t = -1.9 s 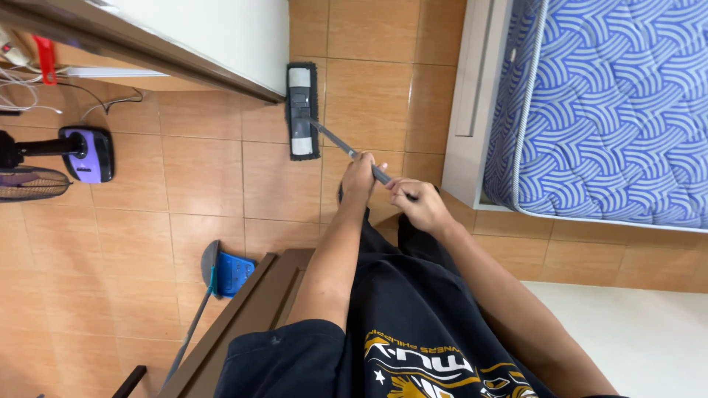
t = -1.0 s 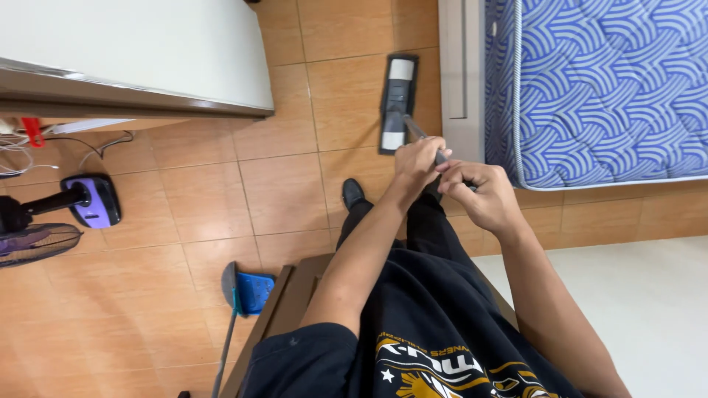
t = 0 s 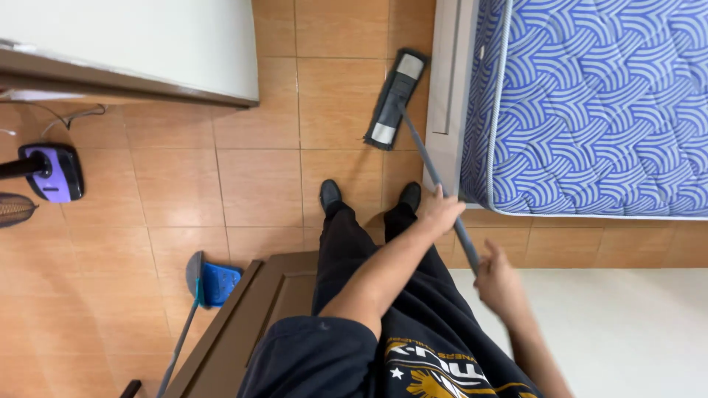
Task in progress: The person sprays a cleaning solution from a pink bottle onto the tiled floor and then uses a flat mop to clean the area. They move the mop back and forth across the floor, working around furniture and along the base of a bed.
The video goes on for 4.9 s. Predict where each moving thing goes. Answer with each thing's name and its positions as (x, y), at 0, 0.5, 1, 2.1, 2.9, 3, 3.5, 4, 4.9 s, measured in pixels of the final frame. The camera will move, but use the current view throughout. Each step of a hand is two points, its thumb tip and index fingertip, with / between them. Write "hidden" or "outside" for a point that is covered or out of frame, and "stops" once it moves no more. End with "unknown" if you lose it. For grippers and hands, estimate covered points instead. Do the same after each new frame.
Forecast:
flat mop with gray handle: (418, 142) (409, 82) (393, 161) (312, 212) (366, 242) (351, 243) (301, 243) (258, 239) (290, 228)
left hand: (453, 215)/(457, 212) (424, 188)/(437, 167) (439, 249)/(464, 237) (402, 259)/(386, 221) (462, 263)/(438, 231) (443, 261)/(421, 230) (403, 255)/(384, 228) (360, 260)/(332, 233) (380, 252)/(364, 225)
right hand: (482, 262)/(487, 244) (435, 176)/(434, 163) (470, 261)/(465, 249) (415, 242)/(410, 220) (465, 255)/(456, 240) (446, 254)/(441, 241) (399, 257)/(394, 243) (349, 249)/(344, 232) (382, 242)/(374, 228)

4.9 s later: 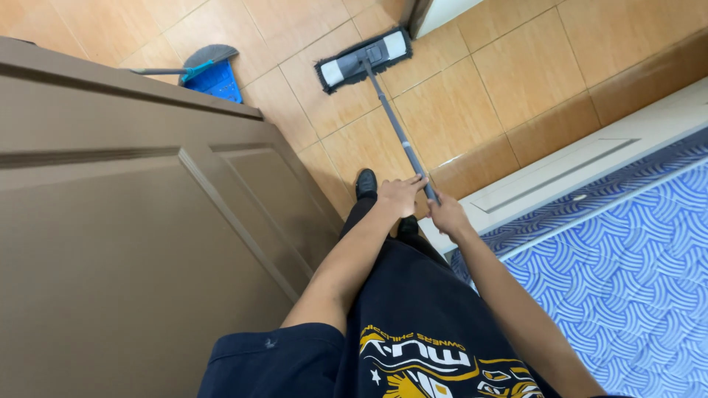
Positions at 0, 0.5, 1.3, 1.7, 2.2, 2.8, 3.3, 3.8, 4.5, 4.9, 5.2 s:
flat mop with gray handle: (391, 113) (401, 172) (408, 197) (364, 149) (373, 188) (342, 172) (363, 189) (421, 274) (401, 243) (389, 226) (352, 172)
left hand: (411, 206)/(425, 179) (434, 254)/(450, 236) (441, 278)/(456, 257) (411, 231)/(408, 202) (422, 255)/(425, 242) (396, 248)/(395, 229) (420, 255)/(416, 227) (469, 336)/(467, 310) (441, 293)/(441, 275) (418, 261)/(420, 248) (394, 218)/(390, 208)
right hand: (431, 200)/(431, 188) (457, 256)/(455, 249) (464, 287)/(466, 268) (413, 230)/(415, 217) (435, 272)/(436, 257) (396, 246)/(396, 237) (419, 257)/(420, 244) (477, 355)/(475, 345) (452, 312)/(448, 307) (440, 299)/(434, 291) (396, 228)/(392, 231)

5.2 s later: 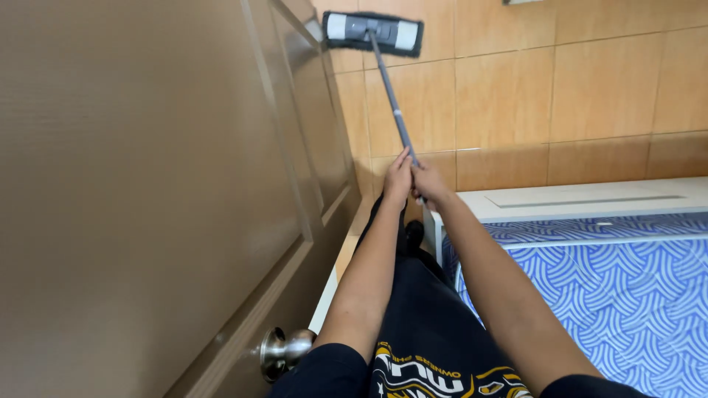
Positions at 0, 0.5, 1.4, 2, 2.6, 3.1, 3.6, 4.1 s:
flat mop with gray handle: (388, 86) (416, 148) (433, 150) (462, 128) (467, 117) (447, 228) (427, 244) (391, 276)
left hand: (409, 158)/(408, 149) (439, 223)/(439, 209) (459, 246)/(463, 238) (464, 228)/(472, 215) (462, 232)/(470, 198) (441, 308)/(459, 295) (400, 332)/(420, 302) (375, 355)/(391, 327)
right hand: (410, 164)/(403, 167) (452, 244)/(445, 238) (470, 245)/(472, 239) (479, 217)/(472, 218) (478, 215)/(484, 201) (448, 320)/(455, 300) (419, 332)/(433, 309) (380, 357)/(396, 338)

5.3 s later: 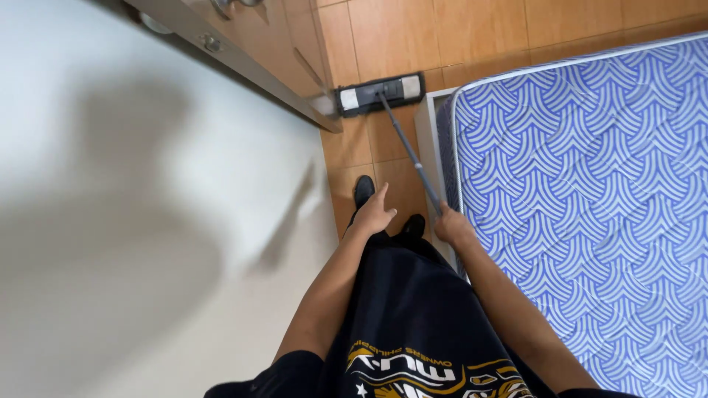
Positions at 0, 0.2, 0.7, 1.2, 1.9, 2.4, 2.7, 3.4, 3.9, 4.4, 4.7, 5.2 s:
flat mop with gray handle: (402, 134) (395, 111) (397, 125) (378, 91) (356, 81) (360, 67) (396, 119) (390, 45) (419, 66) outside (459, 26) (430, 17)
brown paneled door with silver knob: (254, 50) (254, 50) outside outside outside (157, 2) (202, 10) outside outside (167, 12) outside outside
left hand: (394, 213)/(382, 183) (342, 157)/(308, 149) (232, 25)/(175, 49) (230, 26)/(167, 46) (234, 36)/(179, 57) (236, 41)/(180, 62) (229, 32)/(174, 53) (232, 35)/(183, 51) (245, 46)/(192, 69) (260, 85)/(221, 97) (266, 77)/(224, 81) (294, 51)/(238, 66)
right hand: (438, 218)/(445, 199) (434, 189)/(435, 171) (440, 204)/(443, 194) (409, 178)/(413, 171) (387, 145)/(391, 137) (400, 134)/(404, 121) (442, 203)/(450, 187) (421, 114)/(427, 100) (440, 143)/(450, 131) (500, 57)/(503, 54) (508, 97)/(513, 93) (440, 101)/(451, 84)

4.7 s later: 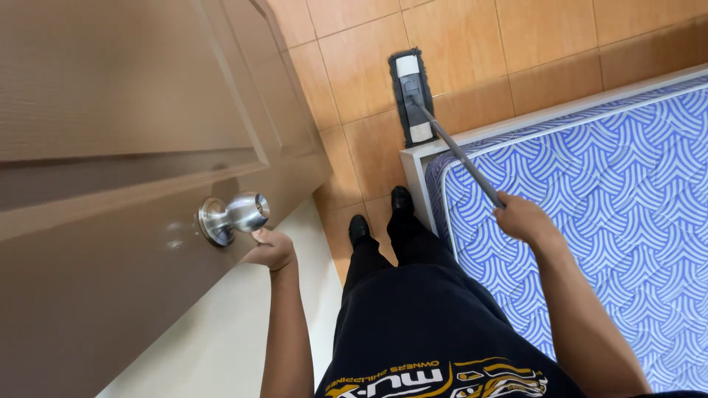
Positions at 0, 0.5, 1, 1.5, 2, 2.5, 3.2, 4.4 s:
flat mop with gray handle: (440, 130) (409, 115) (395, 209) (408, 244) (425, 253) (416, 259) (394, 230) (374, 240)
brown paneled door with silver knob: (144, 149) (97, 149) (174, 79) (306, 124) (347, 108) (389, 90) (398, 97) hidden
left hand: (255, 231)/(214, 252) (281, 211)/(227, 244) (328, 200)/(276, 205) (337, 216)/(296, 218) (356, 167)/(347, 145) (420, 86)/(410, 86) (419, 303)/(421, 294) (413, 289)/(415, 289)
right hand: (496, 210)/(499, 197) (428, 197)/(437, 174) (417, 293)/(422, 266) (418, 317)/(427, 292) (442, 346)/(449, 321) (426, 360)/(435, 337) (425, 337)/(432, 315) (418, 334)/(421, 307)

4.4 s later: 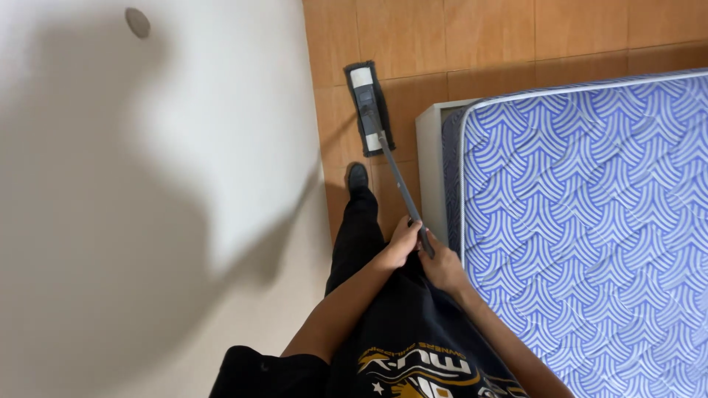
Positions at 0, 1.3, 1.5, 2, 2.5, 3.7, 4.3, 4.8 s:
flat mop with gray handle: (389, 158) (339, 139) (332, 121) (310, 9) (342, 55) outside (383, 154) (352, 73)
left hand: (419, 221)/(420, 223) (395, 219)/(374, 186) (384, 201)/(365, 164) (336, 95)/(334, 69) (366, 159)/(380, 126) (357, 123)/(350, 94) (413, 245)/(420, 224) (374, 169)/(377, 145)
right hand: (422, 251)/(428, 227) (385, 217)/(390, 210) (376, 196)/(379, 188) (334, 84)/(338, 83) (376, 140)/(377, 149) (375, 82)/(378, 66) (419, 261)/(426, 234) (374, 161)/(382, 150)

